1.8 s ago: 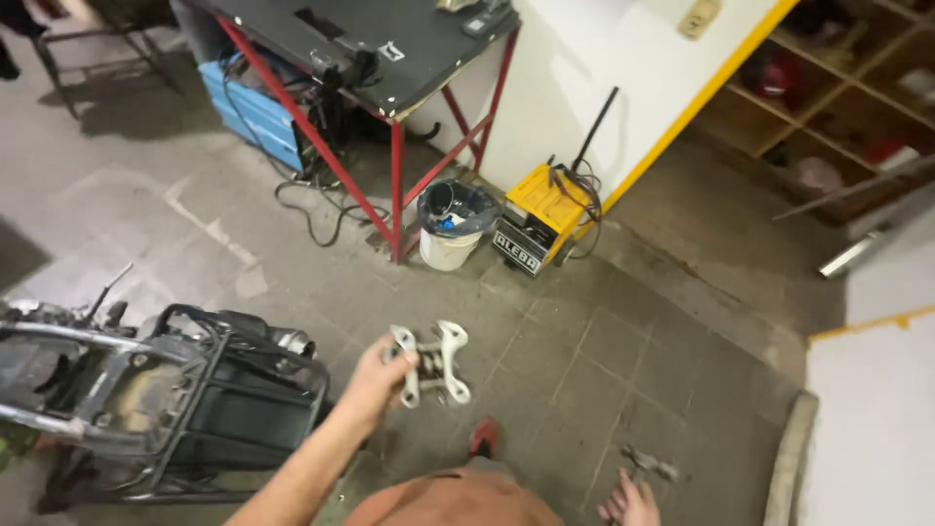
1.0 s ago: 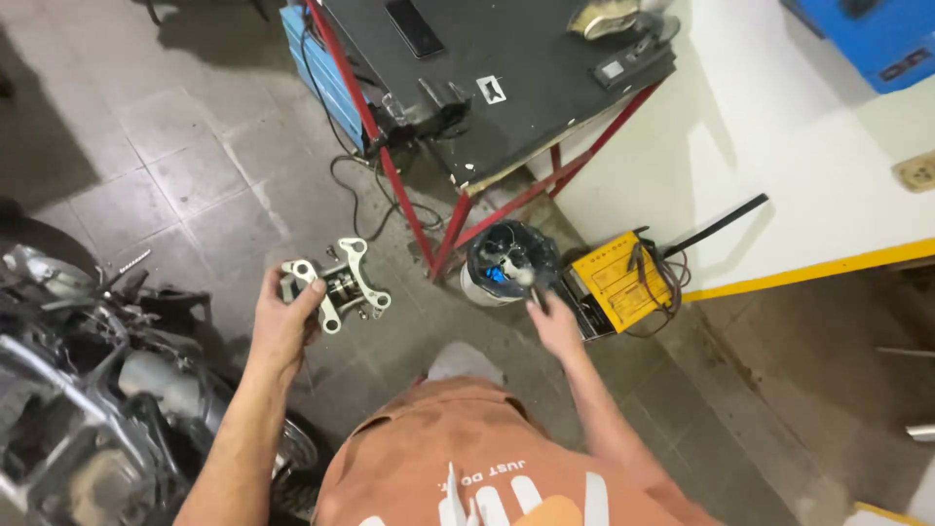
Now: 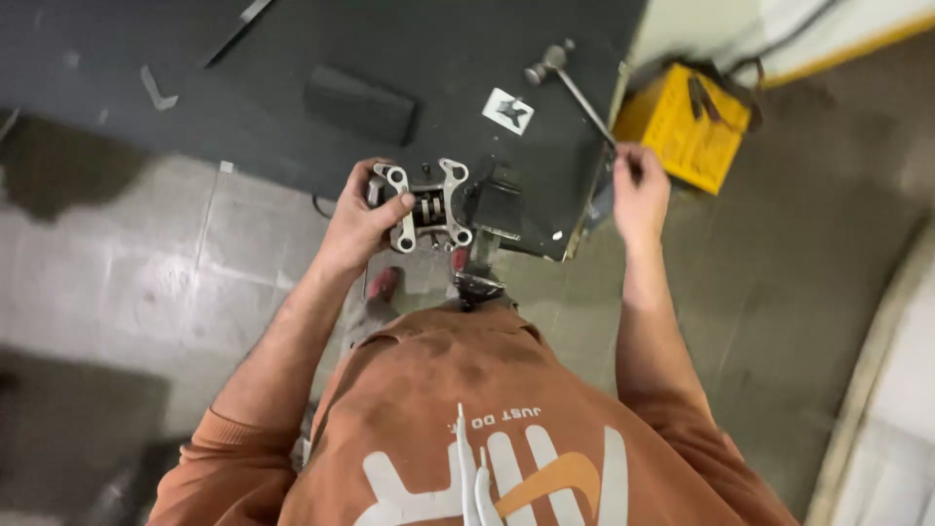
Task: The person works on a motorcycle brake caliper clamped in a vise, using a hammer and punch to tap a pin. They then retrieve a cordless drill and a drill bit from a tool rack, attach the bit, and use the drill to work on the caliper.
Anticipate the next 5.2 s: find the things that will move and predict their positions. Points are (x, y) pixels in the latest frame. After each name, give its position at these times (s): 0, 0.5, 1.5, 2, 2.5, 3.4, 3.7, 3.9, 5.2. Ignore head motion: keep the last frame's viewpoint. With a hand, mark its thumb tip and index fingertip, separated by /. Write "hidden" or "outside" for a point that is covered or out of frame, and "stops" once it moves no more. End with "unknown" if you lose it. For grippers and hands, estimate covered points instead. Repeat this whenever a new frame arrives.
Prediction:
silver metal caliper assembly: (425, 206) (439, 223) (432, 245) (430, 238) (440, 233) (437, 235) (435, 232) (433, 232) (438, 226)
metal vise handle: (470, 301) (470, 301) (457, 311) (453, 315) (458, 310) (491, 319) (462, 311) (458, 310) (456, 302)
left hand: (411, 200)/(396, 170) (421, 214)/(413, 196) (406, 245)/(404, 247) (407, 236)/(414, 223) (417, 231)/(422, 225) (411, 230)/(420, 211) (414, 223)/(421, 209) (413, 228)/(420, 214) (416, 220)/(425, 207)
right hand: (616, 168)/(616, 158) (505, 312)/(509, 297) (474, 264)/(481, 245) (422, 323)/(441, 299) (440, 322)/(459, 306) (461, 347)/(490, 314) (431, 353)/(461, 317) (448, 324)/(465, 307) (431, 326)/(453, 302)

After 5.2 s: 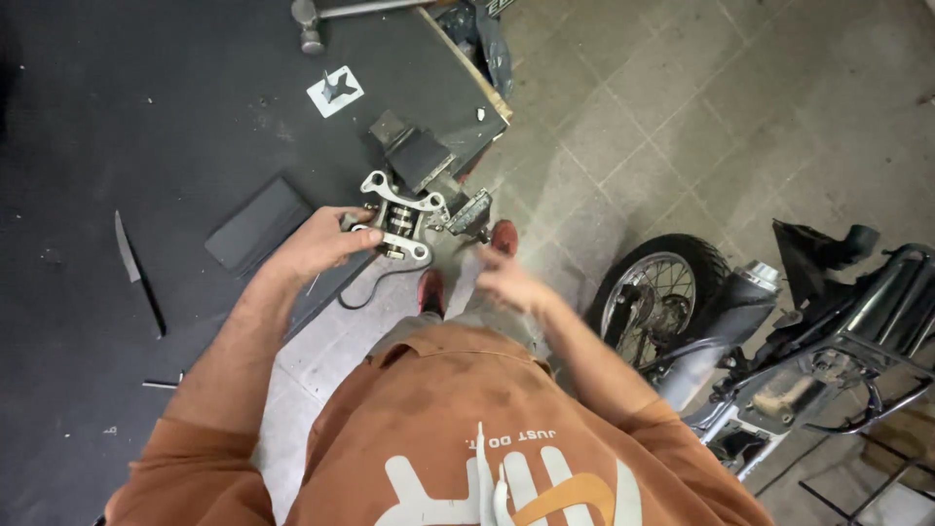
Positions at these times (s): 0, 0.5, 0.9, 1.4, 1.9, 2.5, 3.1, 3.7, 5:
ball-peen hammer: (345, 12) (345, 12) (345, 12) (345, 12) (345, 12) (345, 12) (345, 12) (344, 4) outside
punch with dark handle: hidden hidden hidden hidden hidden hidden hidden (521, 209) (471, 142)
metal vise handle: (484, 244) (467, 252) (465, 243) (496, 237) (506, 226) (498, 201) (501, 209) hidden (509, 217)
left hand: (379, 235)/(378, 219) (377, 235)/(374, 219) (376, 232)/(376, 218) (375, 238)/(375, 228) (376, 231)/(379, 220) (381, 236)/(378, 219) (388, 236)/(379, 217) (526, 216)/(491, 170) (492, 68)/(469, 120)
right hand: (489, 279)/(483, 246) (486, 305)/(462, 257) (479, 299)/(459, 260) (487, 242)/(492, 236) (522, 185)/(529, 179) (529, 132)/(529, 127) (520, 140)/(520, 143) (396, 10)/outside (417, 4)/(410, 15)

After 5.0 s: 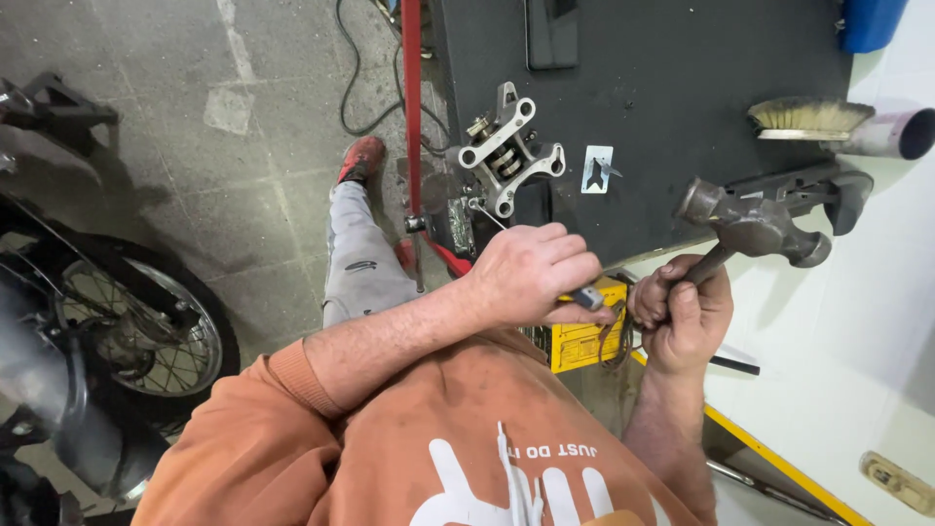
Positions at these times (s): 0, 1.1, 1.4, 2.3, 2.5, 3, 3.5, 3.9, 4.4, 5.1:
ball-peen hammer: (726, 245) (744, 192) (749, 177) (758, 160) (742, 155) (757, 140) (773, 125) (789, 166) (725, 260) (661, 318)
punch with dark handle: (549, 267) (561, 177) (568, 183) (570, 178) (566, 177) (564, 171) (563, 170) (565, 178) (539, 259) (509, 285)
left hand: (605, 323)/(576, 279) (617, 177)/(601, 137) (622, 185)/(610, 149) (612, 180)/(605, 141) (612, 174)/(602, 137) (602, 163)/(596, 131) (587, 166)/(595, 131) (614, 186)/(594, 138) (576, 287)/(569, 250) (554, 306)/(525, 295)
right hand: (692, 292)/(671, 276) (733, 240)/(716, 211) (746, 226)/(723, 196) (745, 211)/(730, 177) (751, 198)/(730, 166) (752, 186)/(733, 161) (748, 183)/(728, 156) (766, 217)/(742, 186) (707, 303)/(687, 266) (655, 355)/(640, 329)

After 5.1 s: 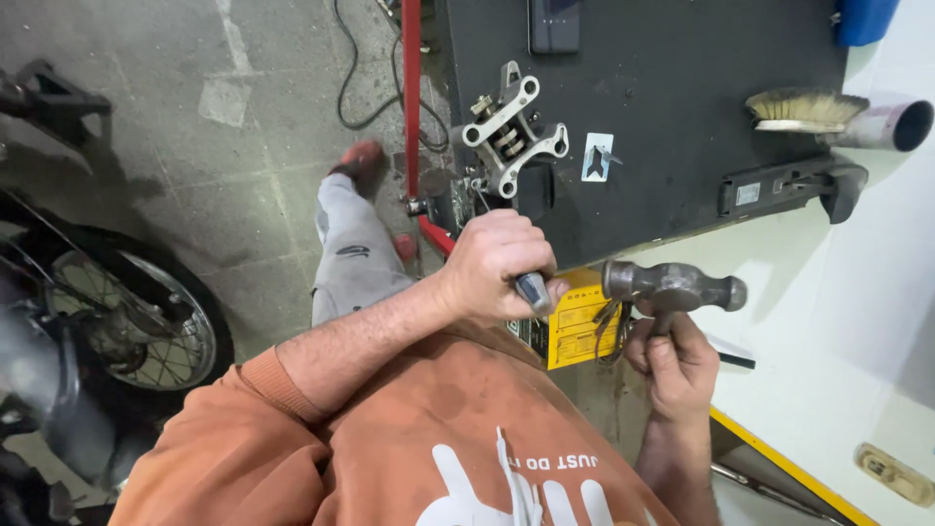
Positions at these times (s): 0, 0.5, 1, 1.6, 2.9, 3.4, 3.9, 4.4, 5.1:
ball-peen hammer: (666, 305) (651, 330) (672, 333) (680, 309) (753, 107) (710, 141) (713, 162) (649, 102) (735, 256)
punch with dark handle: (517, 267) (521, 268) (535, 128) (509, 92) (577, 147) (573, 155) (569, 166) (574, 189) (567, 210)
left hand: (562, 288)/(533, 277) (573, 306)/(537, 279) (569, 160)/(553, 145) (535, 98)/(545, 105) (614, 171)/(597, 169) (606, 186)/(585, 183) (600, 204)/(571, 201) (595, 230)/(593, 200) (610, 231)/(604, 202)
right hand: (661, 340)/(645, 315) (639, 358)/(628, 326) (657, 367)/(647, 341) (662, 350)/(656, 308) (753, 175)/(747, 119) (715, 198)/(711, 148) (717, 220)/(707, 169) (626, 183)/(619, 180) (732, 282)/(709, 244)

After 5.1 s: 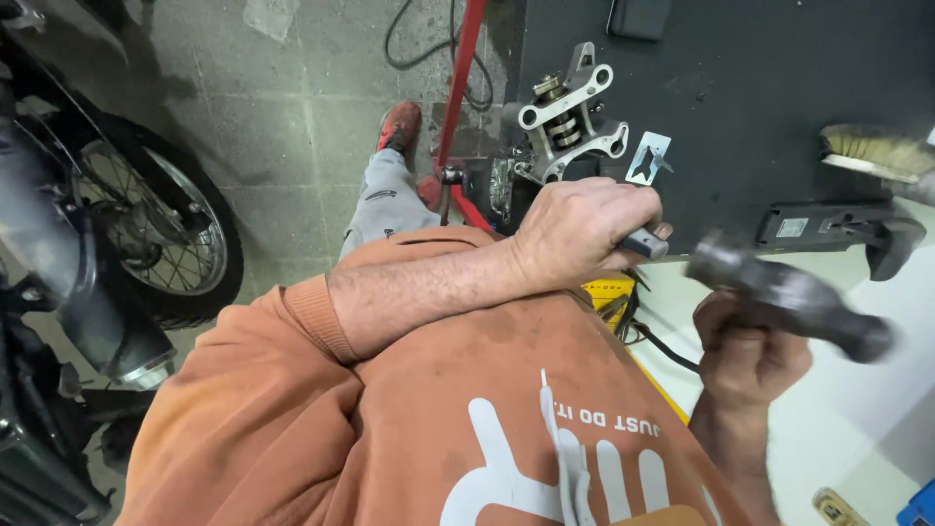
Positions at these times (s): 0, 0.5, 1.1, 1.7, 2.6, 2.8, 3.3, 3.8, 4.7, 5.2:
ball-peen hammer: (767, 311) (745, 351) (724, 347) (720, 356) (709, 335) (737, 353) (745, 358) (717, 345) (717, 356) (719, 335)
punch with dark handle: (608, 225) (605, 243) (598, 244) (597, 239) (598, 237) (598, 236) (602, 235) (600, 241) (600, 233) (602, 232)
left hand: (646, 256)/(649, 227) (638, 281)/(642, 249) (642, 273)/(633, 248) (654, 262)/(625, 245) (654, 264)/(632, 244) (649, 269)/(634, 245) (642, 272)/(636, 249) (642, 281)/(633, 250) (659, 254)/(628, 234) (658, 254)/(631, 234)
right hand: (756, 337)/(743, 291) (718, 351)/(701, 319) (710, 342)/(687, 326) (714, 357)/(700, 332) (704, 348)/(684, 333) (709, 369)/(692, 342) (715, 364)/(688, 334) (699, 348)/(671, 332) (704, 356)/(676, 343) (701, 338)/(680, 321)

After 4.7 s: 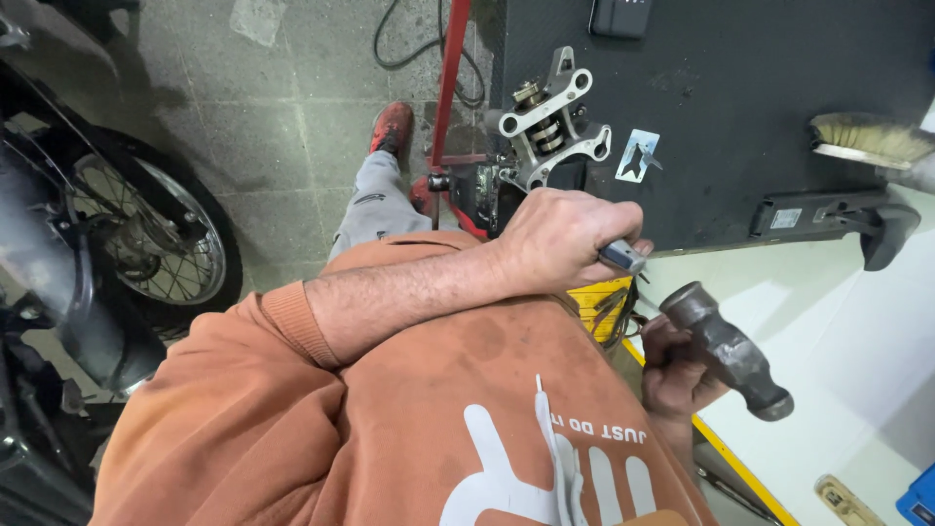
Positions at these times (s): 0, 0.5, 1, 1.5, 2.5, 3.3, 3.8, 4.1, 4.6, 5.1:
ball-peen hammer: (711, 352) (712, 332) (677, 326) (709, 357) (727, 357) (689, 342) (712, 364) (679, 342) (652, 358) (612, 325)
punch with dark handle: (589, 237) (590, 235) (576, 248) (577, 264) (591, 235) (576, 233) (576, 240) (572, 242) (566, 256) (551, 268)
left hand: (647, 256)/(616, 237) (646, 256)/(619, 237) (617, 291)/(611, 261) (607, 303)/(613, 279) (642, 258)/(623, 235) (632, 257)/(609, 241) (629, 261)/(603, 246) (619, 276)/(601, 258) (595, 292)/(588, 272) (563, 315)/(573, 294)
right hand: (699, 352)/(672, 340) (695, 335)/(673, 318) (673, 353)/(662, 325) (687, 376)/(676, 342) (699, 374)/(676, 343) (689, 360)/(671, 340) (712, 349)/(688, 347) (676, 354)/(667, 339) (652, 353)/(637, 352) (628, 346)/(620, 346)

